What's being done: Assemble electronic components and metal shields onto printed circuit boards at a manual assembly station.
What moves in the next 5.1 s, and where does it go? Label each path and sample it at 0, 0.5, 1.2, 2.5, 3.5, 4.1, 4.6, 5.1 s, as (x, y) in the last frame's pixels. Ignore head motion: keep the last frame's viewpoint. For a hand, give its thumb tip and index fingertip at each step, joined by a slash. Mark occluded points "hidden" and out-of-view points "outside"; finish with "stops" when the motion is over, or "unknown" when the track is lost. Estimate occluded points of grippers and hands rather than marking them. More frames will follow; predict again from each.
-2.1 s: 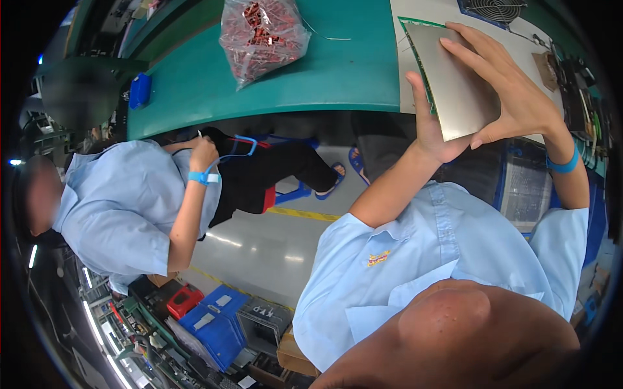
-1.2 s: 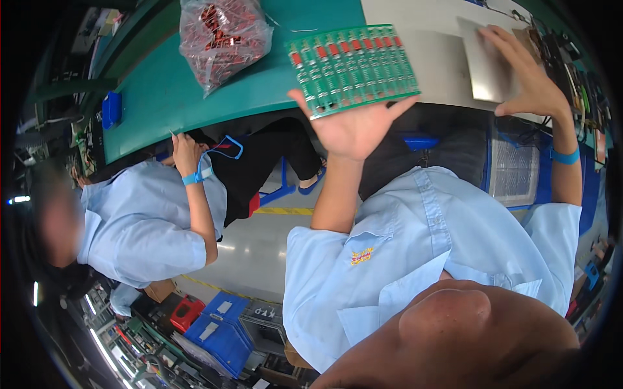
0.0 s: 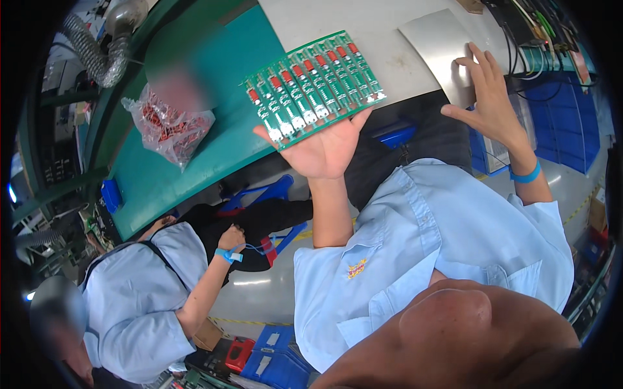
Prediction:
green circuit board panel: (327, 100) (343, 96) (331, 41) (291, 17) (267, 12) (270, 10) (266, 14) (266, 14)
metal plate with orange backing: (443, 55) (363, 46) (341, 25) outside (257, 2) outside (254, 4) (255, 6)
right hand: (455, 104)/(459, 66) (451, 103)/(425, 50) (395, 61)/(352, 32) outside outside outside outside outside

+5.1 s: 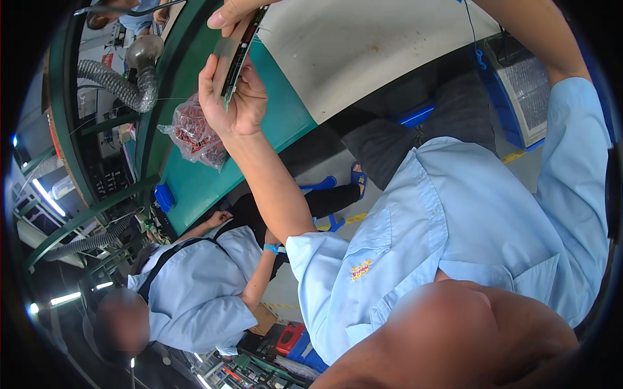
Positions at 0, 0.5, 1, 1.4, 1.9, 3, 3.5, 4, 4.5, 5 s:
green circuit board panel: (242, 56) (265, 96) (342, 73) (343, 77) (285, 77) (270, 93) (266, 96) (261, 99) (261, 98) (269, 83)
metal plate with orange backing: (231, 53) (266, 46) (365, 82) (366, 87) (310, 85) (284, 93) (279, 94) (275, 99) (276, 99) (283, 83)
left hand: (206, 65)/(231, 42) (237, 65)/(255, 51) (326, 88)/(322, 64) (333, 94)/(327, 69) (289, 97)/(275, 80) (274, 105)/(263, 90) (272, 105)/(261, 90) (272, 107)/(260, 91) (269, 102)/(257, 90) (272, 98)/(260, 82)
right hand: (251, 20)/(256, 19) (292, 36)/(284, 18) (351, 53)/(335, 35) (359, 57)/(343, 44) (303, 67)/(287, 56) (288, 78)/(273, 73) (281, 83)/(267, 76) (276, 86)/(261, 81) (278, 84)/(262, 78) (284, 72)/(270, 64)

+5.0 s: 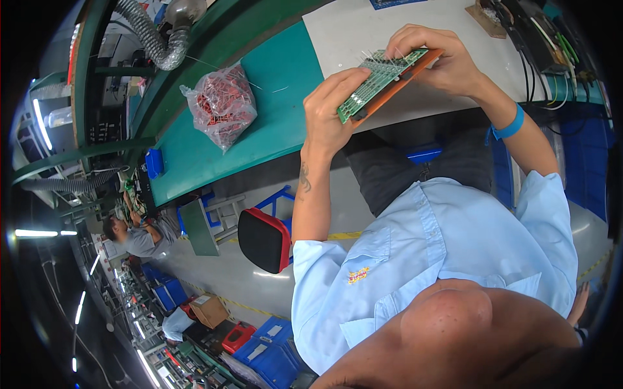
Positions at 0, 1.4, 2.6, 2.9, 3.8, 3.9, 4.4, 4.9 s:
green circuit board panel: (380, 81) (369, 78) (368, 87) (366, 87) (363, 89) (364, 89) (367, 91) (369, 90)
metal plate with orange backing: (395, 88) (382, 81) (386, 94) (384, 94) (382, 96) (383, 96) (387, 98) (390, 99)
right hand: (402, 77)/(400, 62) (395, 78)/(387, 57) (393, 81)/(390, 67) stops

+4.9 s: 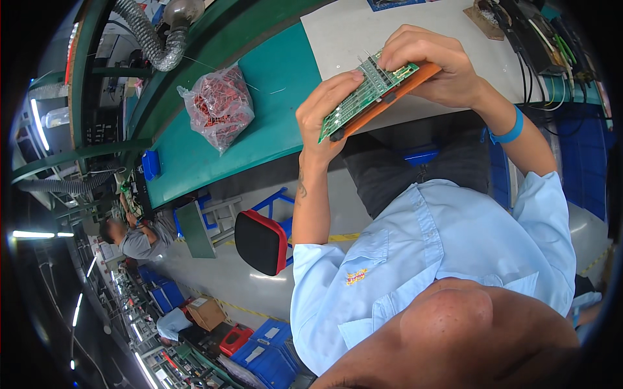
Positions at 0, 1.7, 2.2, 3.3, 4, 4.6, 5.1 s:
green circuit board panel: (367, 92) (382, 97) (373, 89) (360, 113) (378, 92) (337, 100) (362, 86)
metal plate with orange backing: (388, 101) (408, 117) (391, 98) (384, 119) (398, 99) (362, 66) (369, 65)
right hand: (394, 87)/(391, 72) (401, 93)/(403, 80) (394, 85)/(387, 53) (390, 93)/(388, 80) (398, 83)/(393, 62) (386, 64)/(386, 17) (388, 105)/(370, 40)

